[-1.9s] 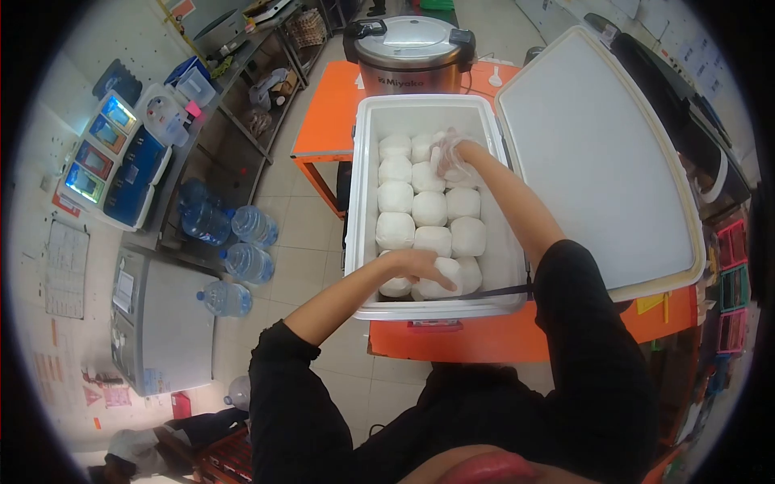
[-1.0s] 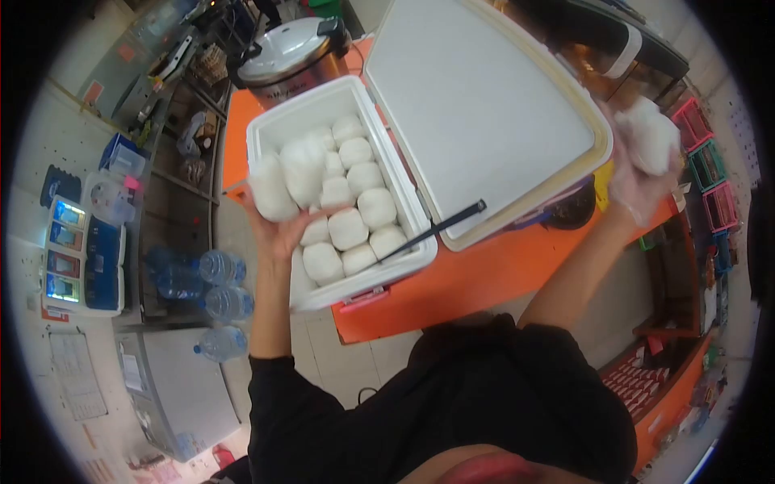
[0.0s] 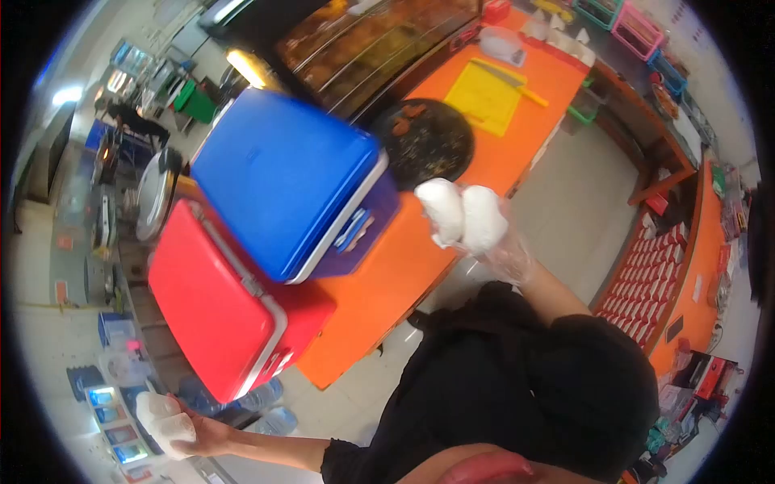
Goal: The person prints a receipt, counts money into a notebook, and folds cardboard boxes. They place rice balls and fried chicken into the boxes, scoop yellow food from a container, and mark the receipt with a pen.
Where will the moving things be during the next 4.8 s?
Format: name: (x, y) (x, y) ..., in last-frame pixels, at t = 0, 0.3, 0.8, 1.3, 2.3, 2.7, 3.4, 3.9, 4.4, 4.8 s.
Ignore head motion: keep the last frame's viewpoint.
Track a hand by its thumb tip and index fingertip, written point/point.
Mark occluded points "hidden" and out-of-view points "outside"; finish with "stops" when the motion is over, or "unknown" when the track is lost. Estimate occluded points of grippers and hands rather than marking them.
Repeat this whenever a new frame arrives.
wrapped white rice ball: (482, 219) (662, 169) (646, 120) (601, 30) outside outside (526, 2) (509, 3) hidden hidden
wrapped white rice ball: (442, 209) (632, 160) (635, 119) (615, 83) (582, 36) hidden hidden hidden hidden hidden
wrapped white rice ball: (157, 410) (359, 197) (532, 53) (570, 3) (567, 31) (559, 0) hidden hidden hidden hidden
wrapped white rice ball: (173, 434) (370, 248) (548, 53) outside outside outside (551, 10) (541, 30) hidden hidden
red and white cardboard box: hidden (496, 10) (496, 10) (496, 10) (496, 10) (512, 16) (505, 13) stops
left hand: (175, 436)/(153, 409) (364, 269)/(327, 209) (549, 49)/(516, 41) (577, 2)/outside (573, 31)/(559, 28) outside/(545, 0) (555, 21)/(540, 23) (533, 37)/(521, 38) (547, 24)/(542, 24) outside
right hand: (499, 196)/(447, 189) (654, 175)/(623, 156) (642, 121)/(631, 121) (596, 44)/(589, 38) outside (512, 1)/(505, 4) (524, 13)/(514, 10) (502, 13)/(487, 12) (513, 18)/(501, 15) outside

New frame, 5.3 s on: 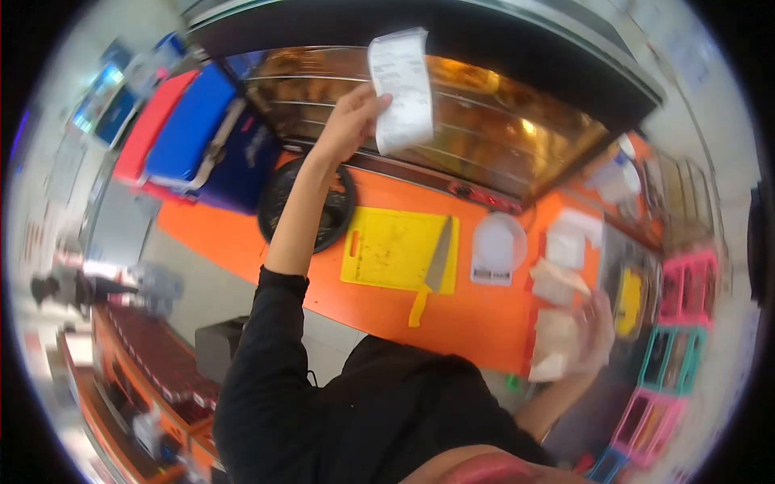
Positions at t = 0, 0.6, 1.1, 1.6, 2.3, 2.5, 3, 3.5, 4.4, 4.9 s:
printed paper receipt: (402, 91) (466, 158) (344, 133) (408, 254) (438, 219) (490, 204) (466, 177) (427, 185) (401, 189) (410, 194)
sliding glass door: (496, 127) (512, 143) (382, 108) (362, 99) stops
left hand: (390, 92)/(398, 84) (467, 135)/(476, 138) (340, 113)/(349, 114) (398, 229)/(407, 225) (438, 222)/(432, 185) (489, 216)/(474, 160) (467, 200)/(460, 149) (430, 206)/(420, 156) (403, 206)/(393, 160) (412, 209)/(401, 162)
right hand: (594, 325)/(598, 296) (566, 246)/(557, 237) (503, 164)/(506, 167) (483, 145)/(486, 148) (580, 239)/(581, 239) (575, 236)/(580, 239) (499, 157)/(511, 156) (484, 156)/(491, 158) (520, 144)/(527, 148) (522, 152)/(526, 156)

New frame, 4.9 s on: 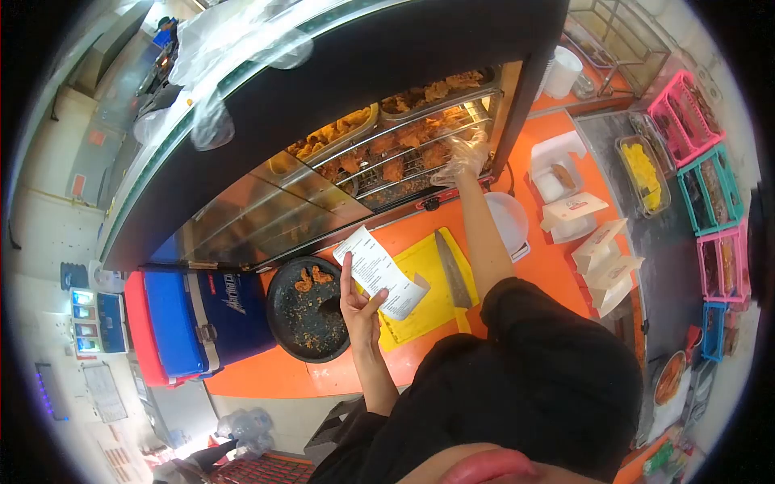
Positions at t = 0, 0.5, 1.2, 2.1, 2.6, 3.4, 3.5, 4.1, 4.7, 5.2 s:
printed paper receipt: (380, 273) (381, 279) (367, 298) (491, 290) (523, 294) (369, 280) (359, 278) (359, 271) (413, 285) (482, 352)
fried chicken piece: hidden hidden hidden (599, 264) hidden hidden hidden hidden (586, 218) (586, 218)
fried chicken piece: hidden hidden hidden hidden hidden hidden hidden (471, 172) (625, 285) (630, 271)
left hand: (391, 291)/(350, 252) (395, 298)/(348, 254) (395, 335)/(327, 268) (472, 310)/(455, 254) (534, 322)/(484, 268) (395, 306)/(321, 253) (377, 303)/(313, 256) (342, 292)/(326, 253) (390, 291)/(377, 257) (482, 361)/(444, 339)
right hand: (454, 127)/(461, 128) (459, 129)/(472, 120) (454, 120)/(433, 102) (611, 255)/(599, 249) (572, 210)/(571, 204) (403, 130)/(405, 111) (403, 122)/(402, 105) (478, 189)/(472, 159) (633, 296)/(630, 275) (640, 278)/(627, 270)

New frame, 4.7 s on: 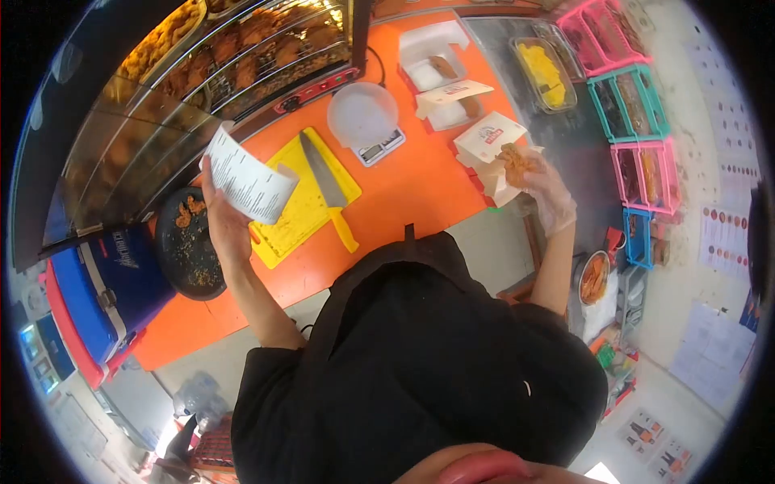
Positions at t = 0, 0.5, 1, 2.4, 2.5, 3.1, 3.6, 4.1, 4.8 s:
printed paper receipt: (248, 177) (340, 241) (234, 298) (157, 191) (153, 183) (134, 144) (116, 200) (269, 300) (451, 225)
sliding glass door: hidden hidden (133, 198) (118, 131) (124, 118) (144, 96) (107, 186) (166, 172) (166, 172)
fried chicken piece: (516, 163) (524, 155) hidden hidden hidden hidden hidden (505, 140) (505, 140)
fried chicken piece: hidden hidden hidden hidden hidden (115, 167) (407, 247) (532, 188) (523, 173)
left hand: (221, 186)/(210, 156) (340, 252)/(291, 231) (218, 288)/(180, 284) (153, 176)/(126, 133) (155, 178)/(137, 131) (161, 161)/(161, 137) (137, 181)/(134, 171) (264, 304)/(259, 256) (459, 254)/(444, 193)
right hand: (526, 173)/(521, 152) (538, 163)/(522, 155) (494, 140)/(489, 132) (116, 200)/(104, 189) (111, 189)/(98, 175) (119, 193)/(120, 182) (397, 245)/(414, 238) (527, 198)/(526, 183) (518, 170)/(519, 161)

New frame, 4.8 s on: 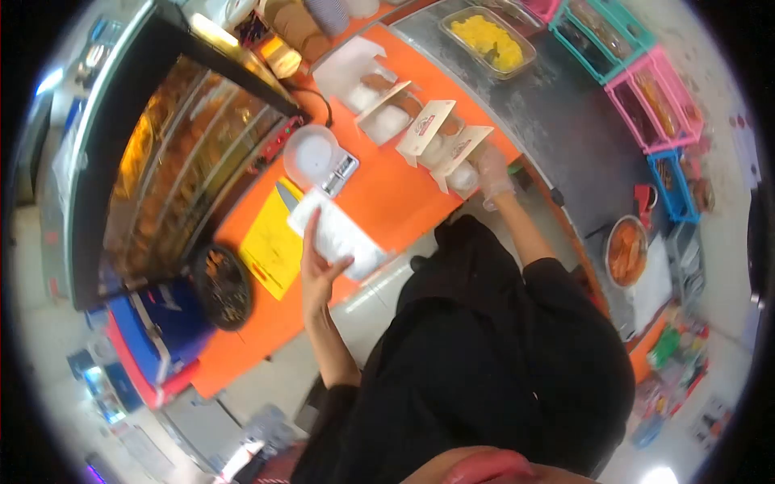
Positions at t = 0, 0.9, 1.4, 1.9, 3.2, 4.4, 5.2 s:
printed paper receipt: (337, 235) (472, 32) (467, 31) (462, 30) (461, 62) (363, 225) (361, 197)
black serving spoon: hidden (482, 52) (487, 43) (488, 60) (490, 64) (477, 104) (501, 72)
scoop of yellow food: hidden hidden hidden hidden hidden (474, 99) (432, 158)
left hand: (355, 260)/(321, 208) (494, 65)/(410, 23) (491, 59)/(407, 19) (487, 57)/(406, 20) (491, 84)/(431, 50) (389, 226)/(328, 237) (385, 208)/(331, 191)
right hand: (470, 153)/(468, 143) (499, 60)/(497, 58) (486, 50)/(482, 29) (493, 62)/(486, 55) (492, 68)/(496, 61) (472, 99)/(475, 101) (502, 67)/(504, 71)

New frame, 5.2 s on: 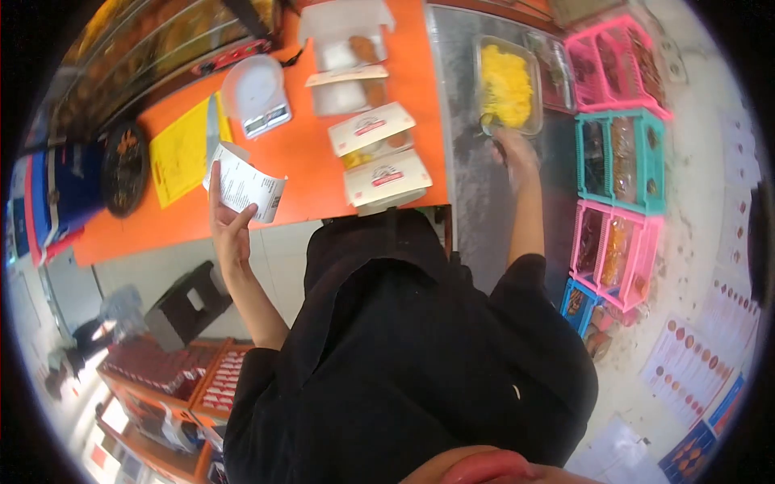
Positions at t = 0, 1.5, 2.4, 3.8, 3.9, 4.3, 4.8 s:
printed paper receipt: (245, 184) (502, 62) (517, 70) (455, 90) (459, 92) (478, 104) (466, 112)
black serving spoon: (489, 125) (510, 111) stops
left hand: (260, 208)/(222, 160) (512, 93)/(502, 51) (501, 118)/(498, 63) (467, 132)/(380, 74) (471, 133)/(387, 74) (490, 146)/(444, 80) (471, 148)/(427, 85)
right hand: (492, 125)/(492, 127) (570, 121)/(570, 128) (549, 67)/(557, 62) (420, 48)/(420, 39) (495, 27)/(497, 20) (534, 63)/(535, 45) (556, 64)/(549, 58)

